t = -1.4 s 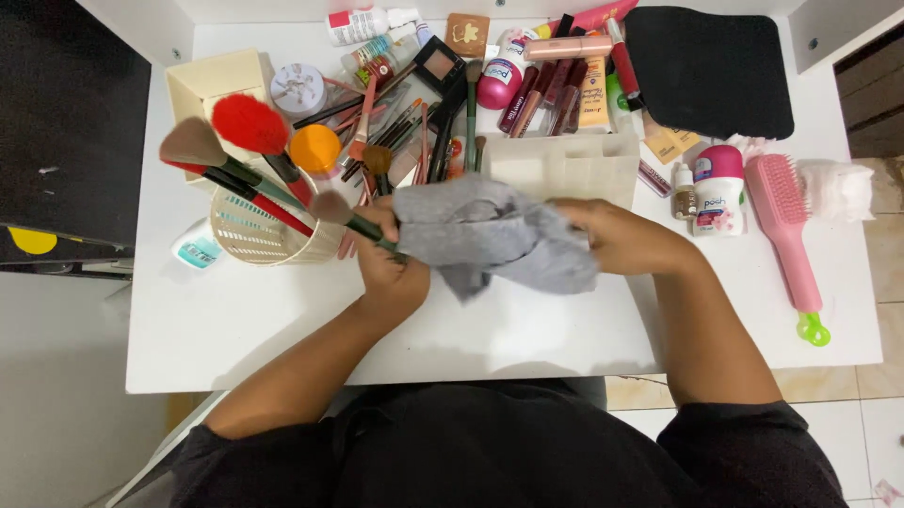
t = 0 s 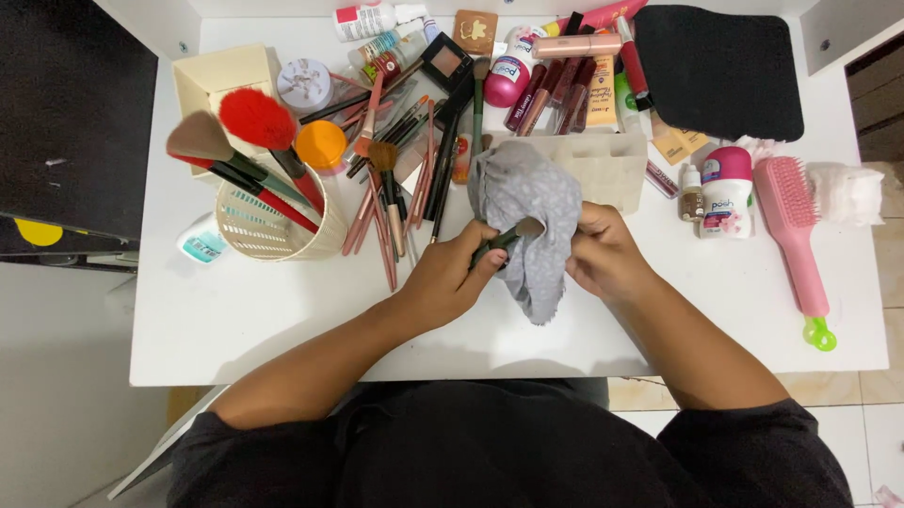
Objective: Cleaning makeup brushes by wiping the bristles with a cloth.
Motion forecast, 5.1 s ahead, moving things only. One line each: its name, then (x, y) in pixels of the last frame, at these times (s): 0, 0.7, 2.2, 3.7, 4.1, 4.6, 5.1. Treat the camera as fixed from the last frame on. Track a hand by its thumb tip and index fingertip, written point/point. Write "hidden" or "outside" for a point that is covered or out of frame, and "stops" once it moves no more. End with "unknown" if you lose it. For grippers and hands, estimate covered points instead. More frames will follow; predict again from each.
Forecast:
green-handled makeup brush: (489, 250) (504, 246) (524, 252) (582, 206) (563, 207) (512, 208) (419, 200)
gray patterned cloth: (530, 219) (571, 215) (524, 248) (566, 214) (515, 254) (515, 259) (490, 288)
left hand: (501, 256)/(494, 244) (495, 254)/(493, 262) (503, 258)/(510, 276) (508, 269)/(517, 270) (494, 274)/(507, 284) (461, 230)/(461, 210) (440, 211)/(440, 207)
right hand: (564, 247)/(543, 225) (598, 200)/(595, 175) (569, 250)/(539, 218) (611, 205)/(594, 175) (538, 259)/(519, 234) (525, 242)/(506, 237) (486, 272)/(483, 277)

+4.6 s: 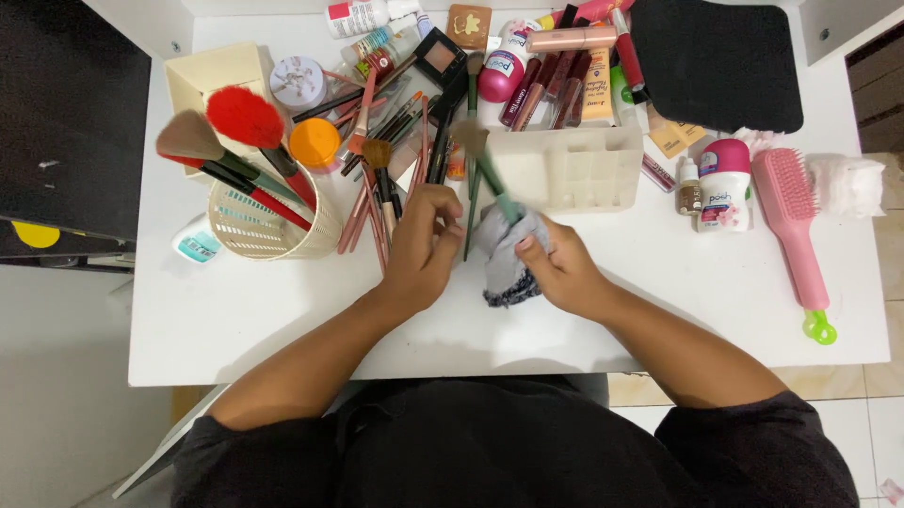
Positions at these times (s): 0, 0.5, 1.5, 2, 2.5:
green-handled makeup brush: (506, 205) (412, 198) (474, 234) (419, 182) (477, 225)
gray patterned cloth: (510, 255) (486, 285) (495, 277) (494, 273) (494, 282)
left hand: (454, 227)/(454, 208) (433, 209)/(434, 205) (491, 252)/(484, 229) (427, 196)/(448, 185) (490, 245)/(498, 230)
right hand: (519, 239)/(501, 233) (481, 269)/(478, 275) (500, 264)/(480, 250) (498, 250)/(480, 250) (507, 253)/(486, 255)

